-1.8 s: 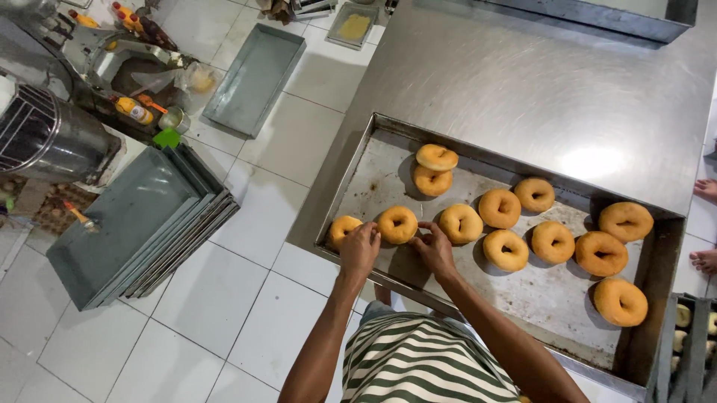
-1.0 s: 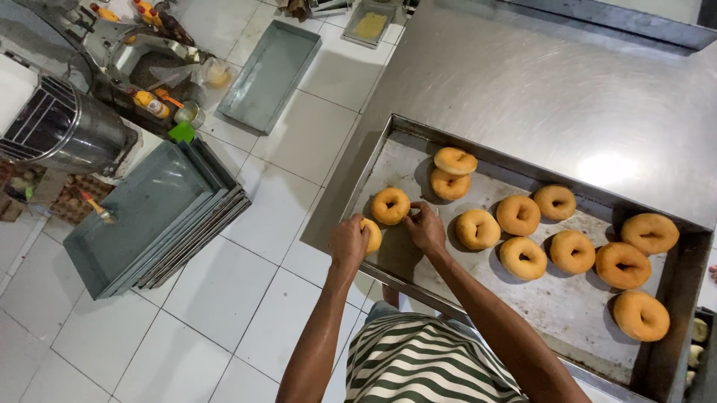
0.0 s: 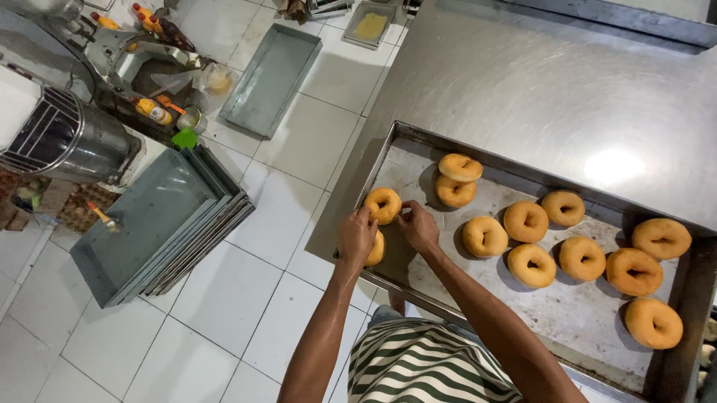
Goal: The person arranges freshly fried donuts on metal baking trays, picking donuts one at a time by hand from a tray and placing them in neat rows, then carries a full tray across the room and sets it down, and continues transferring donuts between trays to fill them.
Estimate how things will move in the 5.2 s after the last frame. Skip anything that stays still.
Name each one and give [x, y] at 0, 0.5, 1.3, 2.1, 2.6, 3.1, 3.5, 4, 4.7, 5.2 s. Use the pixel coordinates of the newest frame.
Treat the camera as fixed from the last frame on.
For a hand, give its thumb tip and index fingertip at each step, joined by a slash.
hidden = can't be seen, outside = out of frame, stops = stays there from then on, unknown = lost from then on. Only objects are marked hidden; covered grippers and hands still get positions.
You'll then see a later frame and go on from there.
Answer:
fried donut: [460, 168] [460, 168] [460, 168] [460, 168] [460, 168] [457, 175] [433, 166] [416, 159] [410, 158] [410, 158]
fried donut: [455, 190] [455, 190] [455, 190] [459, 193] [450, 215] stops
left hand: [377, 221]/[368, 210] [378, 221]/[368, 209] [458, 208]/[452, 196] [453, 207]/[442, 195] [441, 228]/[429, 216] [443, 225]/[430, 211] [441, 233]/[430, 221] stops
right hand: [396, 217]/[403, 206] [399, 217]/[405, 205] [499, 194]/[503, 192] [480, 196]/[482, 189] [480, 211]/[484, 199] [469, 191]/[474, 182] [443, 182]/[454, 163] [429, 172]/[436, 157] [448, 174]/[454, 174] [466, 206]/[466, 201]

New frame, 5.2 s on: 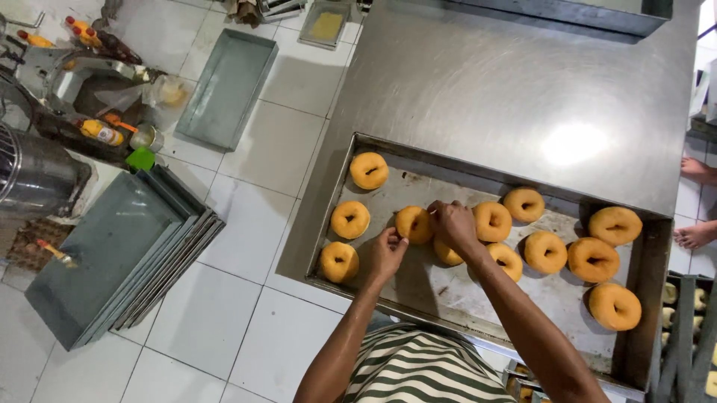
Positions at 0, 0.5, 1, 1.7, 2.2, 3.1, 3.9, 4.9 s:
fried donut: [414, 224] [413, 225] [416, 207] [416, 203] [415, 195] [412, 179] stops
pale fried donut: [447, 250] [447, 250] [447, 250] [447, 250] [447, 250] [447, 250] [473, 249] [442, 249]
left hand: [406, 240]/[396, 230] [397, 227]/[391, 224] [397, 208]/[392, 215] [403, 216]/[399, 216] [405, 210]/[399, 205] [398, 203]/[389, 196] [447, 228]/[445, 218] [417, 245]/[406, 236]
right hand: [431, 216]/[431, 210] [432, 218]/[433, 218] [435, 198]/[434, 205] [442, 199]/[452, 205] [426, 210]/[437, 193] [429, 200]/[440, 183] [498, 249]/[504, 249] [457, 263]/[468, 241]

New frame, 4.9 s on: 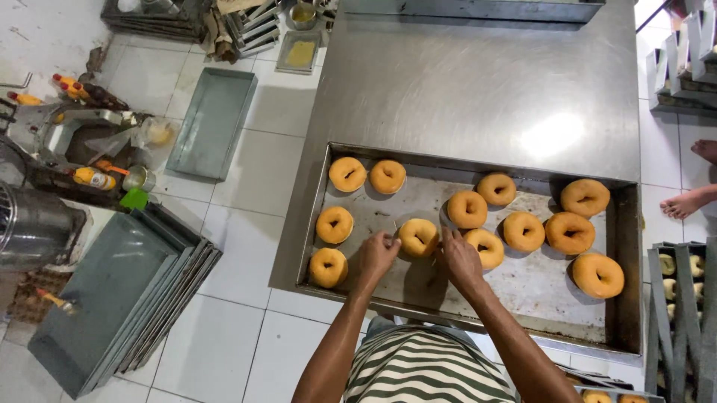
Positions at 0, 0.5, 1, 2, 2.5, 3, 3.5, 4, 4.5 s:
pale fried donut: [418, 237] [402, 232] [390, 227] [382, 225] [377, 222] stops
left hand: [398, 239]/[387, 234] [391, 244]/[385, 241] [388, 250]/[379, 245] [375, 243]/[365, 238] [368, 241]/[359, 236] [350, 241]/[340, 240] [361, 243]/[351, 241] [357, 242]/[346, 238] [356, 237]/[342, 234]
right hand: [436, 251]/[444, 229] [419, 248]/[423, 227] [417, 230]/[420, 223] [405, 233]/[404, 222] [402, 234]/[399, 222] [402, 232]/[407, 235] [402, 232]/[402, 222] [398, 237]/[397, 227] [405, 240]/[404, 229]

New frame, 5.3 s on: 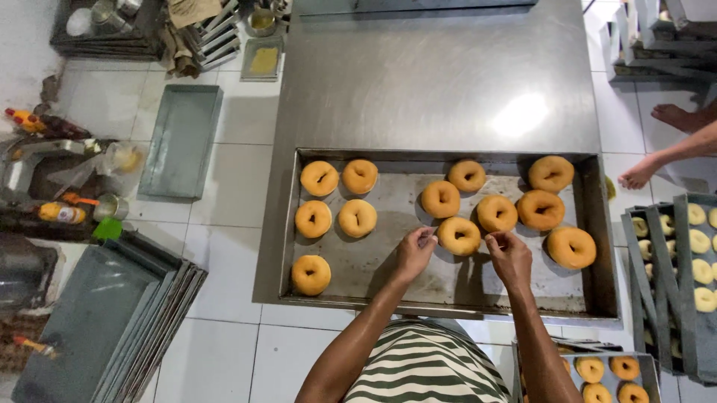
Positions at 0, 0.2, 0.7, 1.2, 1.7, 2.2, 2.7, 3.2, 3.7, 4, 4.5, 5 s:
pale fried donut: [458, 236] [461, 233] [435, 242] [392, 255] [359, 271] [342, 279] [339, 282] [348, 277] stops
fried donut: [440, 199] [440, 199] [440, 199] [440, 199] [440, 199] [440, 199] [440, 199] [440, 199] [440, 199] [440, 199] [437, 197] [415, 229]
left hand: [435, 236]/[431, 229] [443, 234]/[436, 225] [416, 243]/[408, 232] [378, 255]/[366, 250] [339, 263]/[328, 261] [325, 269]/[317, 274] [338, 269]/[329, 272] [337, 269]/[328, 273] [341, 255]/[332, 258] [358, 247]/[347, 250] [367, 249]/[357, 249] [377, 243]/[366, 244]
right hand: [487, 235]/[492, 235] [484, 239]/[486, 235] [457, 243]/[459, 237] [413, 250]/[414, 242] [385, 262]/[384, 253] [369, 268]/[369, 260] [367, 267]/[367, 259] [369, 214]/[374, 200] [368, 222]/[372, 210] [402, 218]/[408, 217] [440, 208]/[441, 204] [424, 245]/[418, 232]

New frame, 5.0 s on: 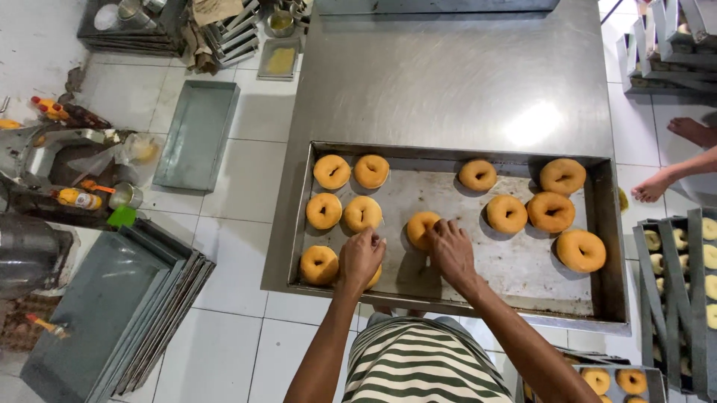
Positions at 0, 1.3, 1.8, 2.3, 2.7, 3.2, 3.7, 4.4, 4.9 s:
fried donut: [425, 229] [417, 259] [413, 268] [409, 276] stops
fried donut: [506, 214] [506, 214] [506, 214] [506, 214] [506, 214] [506, 214] [471, 217] [414, 225] [415, 224]
left hand: [386, 241]/[375, 241] [407, 245]/[405, 234] [405, 253]/[402, 248] [404, 261]/[401, 256] [403, 261]/[398, 258] [400, 260]/[394, 255] [398, 260]/[391, 253] [399, 258]/[395, 251] [405, 233]/[401, 214]
right hand: [432, 245]/[427, 232] [432, 251]/[433, 240] [430, 260]/[429, 250] [428, 270]/[426, 263] [437, 262]/[435, 255] [507, 226]/[513, 217] [470, 230]/[475, 223] [419, 247]/[419, 234] [443, 229]/[443, 211]

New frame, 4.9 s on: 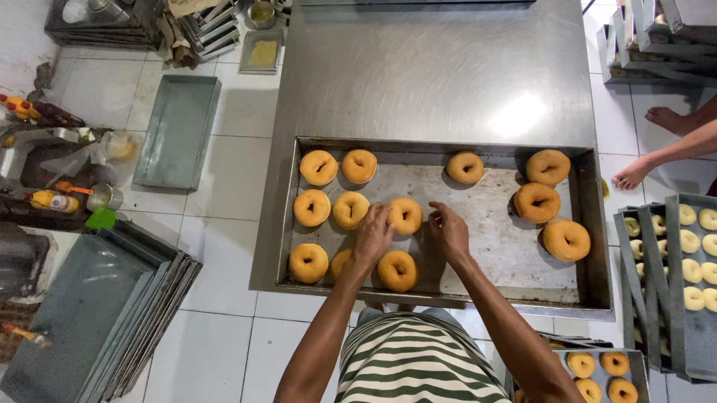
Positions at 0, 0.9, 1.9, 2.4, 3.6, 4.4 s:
small fried donut: [465, 168] [465, 168] [465, 168] [465, 168] [416, 166] [396, 163]
left hand: [393, 225]/[389, 206] [390, 242]/[386, 236] [392, 229]/[387, 207] [390, 228]/[382, 213] [382, 232]/[370, 220] [372, 235]/[362, 225]
right hand: [431, 219]/[431, 202] [426, 237]/[423, 222] [415, 222]/[415, 210] [482, 175]/[487, 167] [431, 171]/[434, 163] [412, 171]/[416, 163]

